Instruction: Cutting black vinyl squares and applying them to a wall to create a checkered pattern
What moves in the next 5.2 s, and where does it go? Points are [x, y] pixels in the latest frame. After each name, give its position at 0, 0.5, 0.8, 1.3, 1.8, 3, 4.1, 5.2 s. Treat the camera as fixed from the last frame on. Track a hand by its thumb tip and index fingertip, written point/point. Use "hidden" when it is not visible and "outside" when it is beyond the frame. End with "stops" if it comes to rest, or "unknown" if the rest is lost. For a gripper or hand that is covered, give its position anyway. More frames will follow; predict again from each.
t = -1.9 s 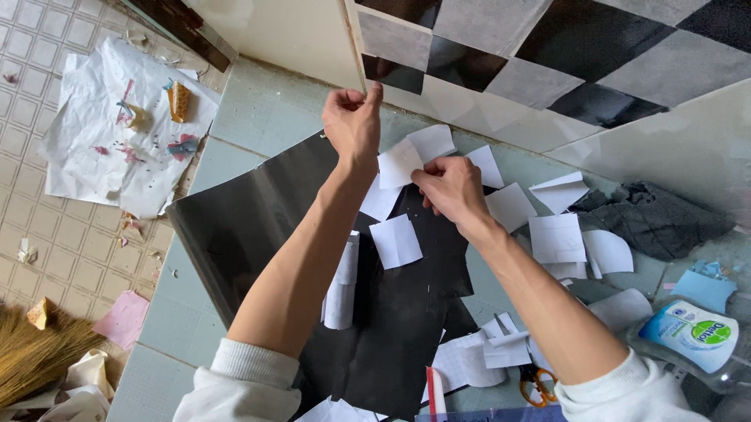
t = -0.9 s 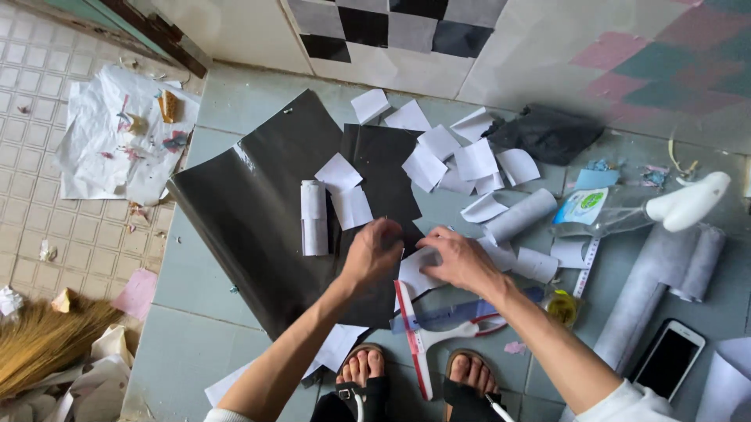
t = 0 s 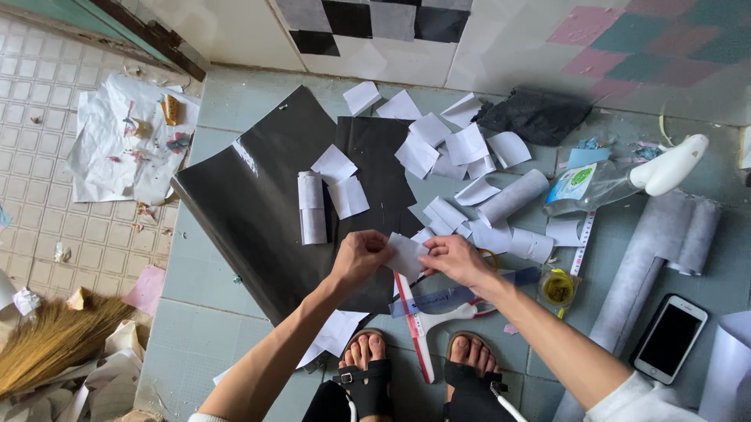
grey marbled vinyl square: [405, 254] [408, 244] [404, 242] [395, 200] [355, 56] [392, 186] [370, 210] [371, 221]
left hand: [397, 252]/[391, 248] [397, 250]/[391, 243] [393, 246]/[391, 240] [380, 204]/[379, 201] [339, 58]/[337, 58] [368, 201]/[373, 192] [380, 238]/[383, 227] [389, 254]/[383, 244]
right hand: [420, 261]/[420, 251] [417, 247]/[421, 240] [415, 256]/[418, 247] [412, 213]/[413, 208] [371, 67]/[370, 69] [403, 172]/[411, 164] [394, 242]/[393, 229] [398, 253]/[397, 240]

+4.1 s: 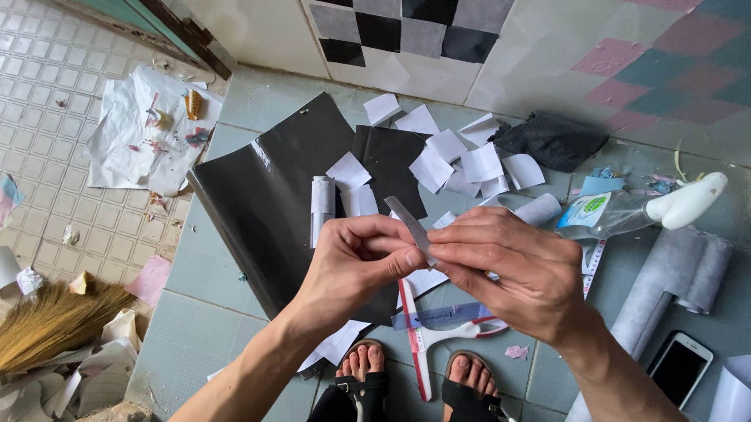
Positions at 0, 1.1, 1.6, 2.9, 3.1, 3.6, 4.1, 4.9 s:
grey marbled vinyl square: [410, 227] [411, 239] [410, 239] [479, 238] [478, 241] [462, 219] [433, 222] [430, 223]
left hand: [417, 257]/[418, 246] [426, 274]/[419, 263] [427, 272]/[421, 264] [428, 264]/[437, 283] [430, 269]/[433, 279] [420, 248]/[429, 260] [431, 256]/[438, 270] [443, 267]/[440, 265]
right hand: [434, 262]/[435, 249] [437, 275]/[438, 262] [436, 276]/[438, 261] [533, 210]/[540, 202] [536, 213]/[548, 204] [547, 212]/[582, 175] [456, 258]/[448, 250] [451, 258]/[445, 246]

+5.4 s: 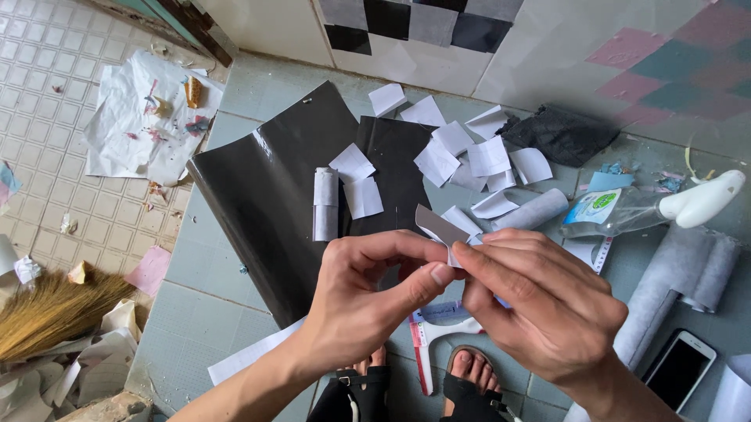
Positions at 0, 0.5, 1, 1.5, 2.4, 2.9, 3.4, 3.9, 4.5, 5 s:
grey marbled vinyl square: [441, 230] [435, 234] [467, 235] [469, 231] [450, 228] [413, 135] [394, 85] [386, 64] stops
left hand: [446, 269]/[451, 268] [440, 268]/[445, 272] [431, 271]/[434, 278] [438, 278]/[433, 284] [424, 248]/[428, 247] [402, 147]/[395, 123] [382, 87]/[376, 83] [369, 52]/[368, 58] [370, 50]/[370, 52] [370, 52]/[371, 51]
right hand: [472, 253]/[460, 249] [460, 287]/[456, 253] [508, 214]/[496, 222] [480, 240]/[488, 220] [479, 219]/[432, 215] [394, 148]/[409, 170] [406, 80]/[412, 79] [403, 62]/[408, 65] [407, 59]/[411, 62] [411, 56]/[414, 60]

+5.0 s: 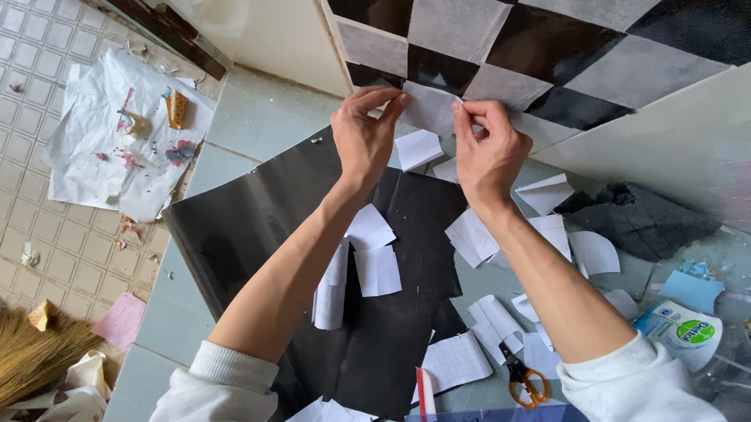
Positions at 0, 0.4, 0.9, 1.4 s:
left hand: [404, 94]/[406, 94] [417, 90]/[408, 94] [439, 97]/[404, 101] [414, 99]/[402, 103]
right hand: [460, 105]/[463, 111] [455, 101]/[460, 110] [454, 98]/[463, 111] [466, 115]/[470, 129]

